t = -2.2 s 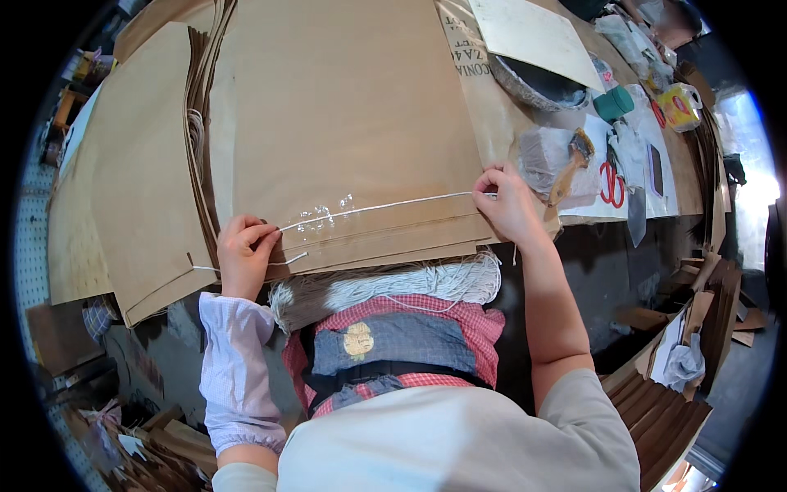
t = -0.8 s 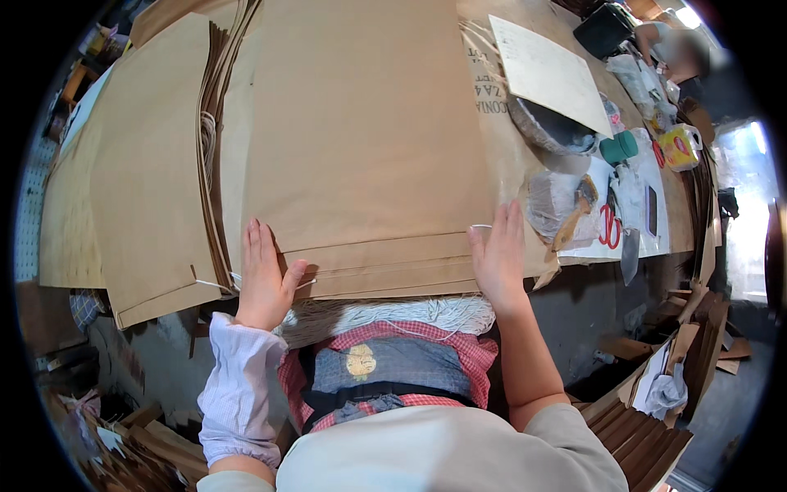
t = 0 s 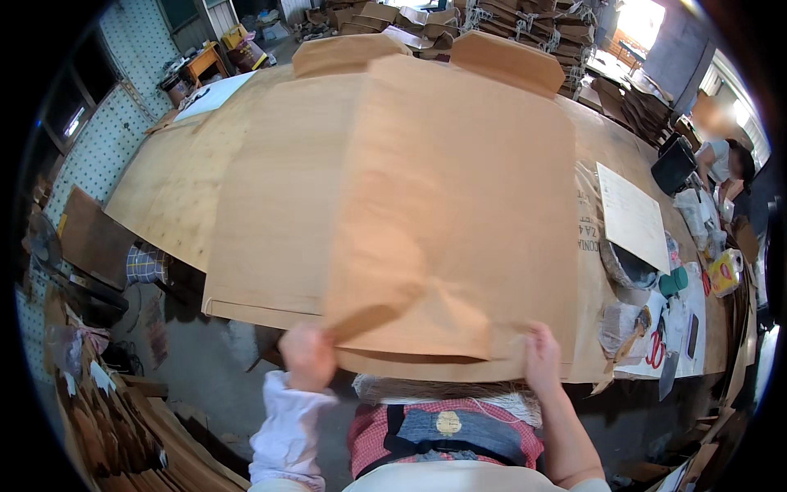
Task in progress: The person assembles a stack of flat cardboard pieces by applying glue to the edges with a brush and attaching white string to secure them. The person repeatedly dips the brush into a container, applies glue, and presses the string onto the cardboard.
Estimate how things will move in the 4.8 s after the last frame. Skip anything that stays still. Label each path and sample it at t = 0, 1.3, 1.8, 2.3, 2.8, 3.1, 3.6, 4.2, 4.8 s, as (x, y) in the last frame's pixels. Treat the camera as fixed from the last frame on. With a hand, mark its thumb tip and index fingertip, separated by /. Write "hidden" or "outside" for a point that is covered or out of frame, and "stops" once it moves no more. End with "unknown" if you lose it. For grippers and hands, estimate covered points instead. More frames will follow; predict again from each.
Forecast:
wooden glue brush: (628, 341) (631, 352) (470, 326) (567, 332) (637, 338) stops
flat brown paper bag: (430, 203) (316, 198) stops
flat brown paper bag: (541, 234) (541, 234) (541, 234) (541, 234) (541, 234) (541, 234) (541, 234) (541, 234) (490, 252)
white string piece: hidden hidden hidden hidden (495, 417) (491, 390) (500, 342) (495, 337) (492, 338)
left hand: (321, 329)/(314, 337) (427, 399)/(429, 393) (405, 370)/(409, 361) (401, 365)/(403, 358) (444, 433)/(445, 431) (389, 364)/(390, 361) (378, 320)/(376, 319) (402, 328)/(410, 320) (420, 350)/(430, 329)
right hand: (522, 335)/(521, 323) (645, 344)/(644, 354) (466, 316)/(469, 322) (572, 318)/(573, 322) (531, 403)/(529, 378) (559, 398)/(557, 391) (587, 351)/(587, 348) (556, 352)/(567, 350) (553, 349)/(557, 342)

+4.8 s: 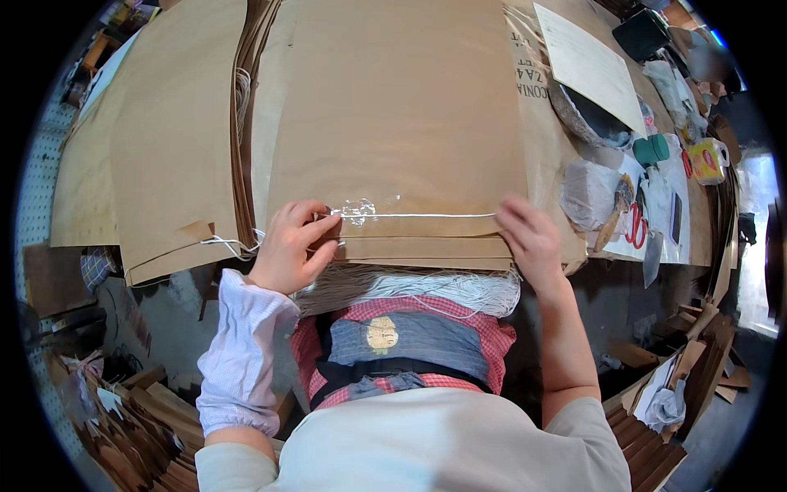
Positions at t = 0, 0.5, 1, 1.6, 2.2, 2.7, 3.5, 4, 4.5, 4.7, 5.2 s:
wooden glue brush: (615, 213) (615, 213) (615, 213) (615, 213) (615, 213) (615, 213) (615, 213) (615, 213) (615, 213) (615, 213) (654, 152)
flat brown paper bag: (396, 108) (403, 103) (404, 86) (404, 73) (403, 75) (398, 62) (402, 65) (223, 93) (175, 111) stops
left hand: (327, 247)/(333, 217) (312, 207)/(304, 200) (325, 226)/(293, 187) (302, 210)/(291, 185) (302, 211)/(291, 187) (309, 212)/(296, 187) (300, 214)/(276, 190) (166, 267)/(169, 274) (115, 260)/(111, 263) (198, 252)/(192, 249) (307, 279)/(279, 248)
right hand: (506, 222)/(509, 213) (495, 203)/(502, 189) (487, 221)/(519, 189) (507, 205)/(524, 193) (512, 206)/(525, 199) (515, 207)/(523, 194) (542, 212)/(545, 191) (400, 196)/(397, 171) (329, 283)/(311, 254) (594, 236)/(589, 208) (646, 150)/(649, 153)

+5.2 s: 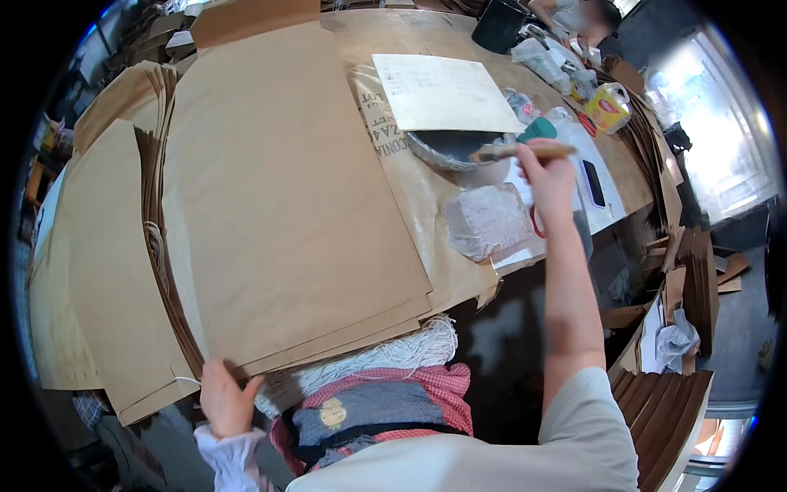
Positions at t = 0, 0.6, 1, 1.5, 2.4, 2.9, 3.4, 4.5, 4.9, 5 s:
wooden glue brush: (523, 151) (508, 130) (346, 305) (260, 353) (503, 213) (510, 229) stops
flat brown paper bag: (289, 184) (289, 184) (289, 184) (289, 184) (289, 184) (289, 184) (289, 184) (289, 184) (286, 220) (290, 215)
white string piece: hidden hidden hidden hidden hidden (303, 445) (326, 305) (334, 306) (322, 311) (326, 309)
left hand: (262, 386)/(231, 366) (307, 388)/(304, 384) (294, 399)/(295, 397) (282, 398)/(273, 392) (276, 397)/(273, 392) (255, 464)/(257, 458) (243, 338)/(242, 334) (244, 341)/(240, 337) (265, 360)/(256, 335) (275, 374)/(256, 335)
right hand: (519, 150)/(525, 151) (506, 121)/(516, 133) (378, 296)/(375, 281) (276, 350)/(268, 340) (504, 219)/(501, 207) (351, 430)/(335, 419) (417, 276)/(420, 273) (417, 288)/(431, 273) (407, 289)/(390, 279) (406, 291)/(393, 282)

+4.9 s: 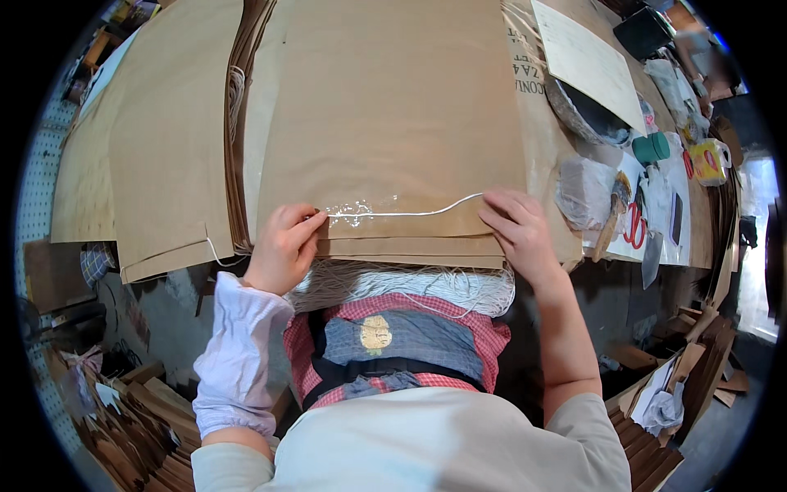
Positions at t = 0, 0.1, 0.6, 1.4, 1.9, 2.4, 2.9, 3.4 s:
flat brown paper bag: (391, 111) (398, 107) (395, 110) (404, 95) (398, 65) (401, 66) (403, 66) (307, 77)
white string piece: (406, 214) (411, 214) (368, 216) hidden hidden hidden hidden hidden
left hand: (320, 246)/(321, 216) (327, 265)/(322, 216) (321, 248)/(317, 219) (342, 244)/(297, 191) (301, 217)/(287, 190) (305, 217)/(290, 191) (307, 219)/(283, 189) (192, 259)/(196, 267)
right hand: (499, 227)/(490, 209) (498, 228)/(491, 213) (496, 212)/(499, 211) (465, 223)/(506, 184) (517, 210)/(535, 190) (514, 209)/(533, 194) (528, 210)/(535, 197) (444, 209)/(443, 180)

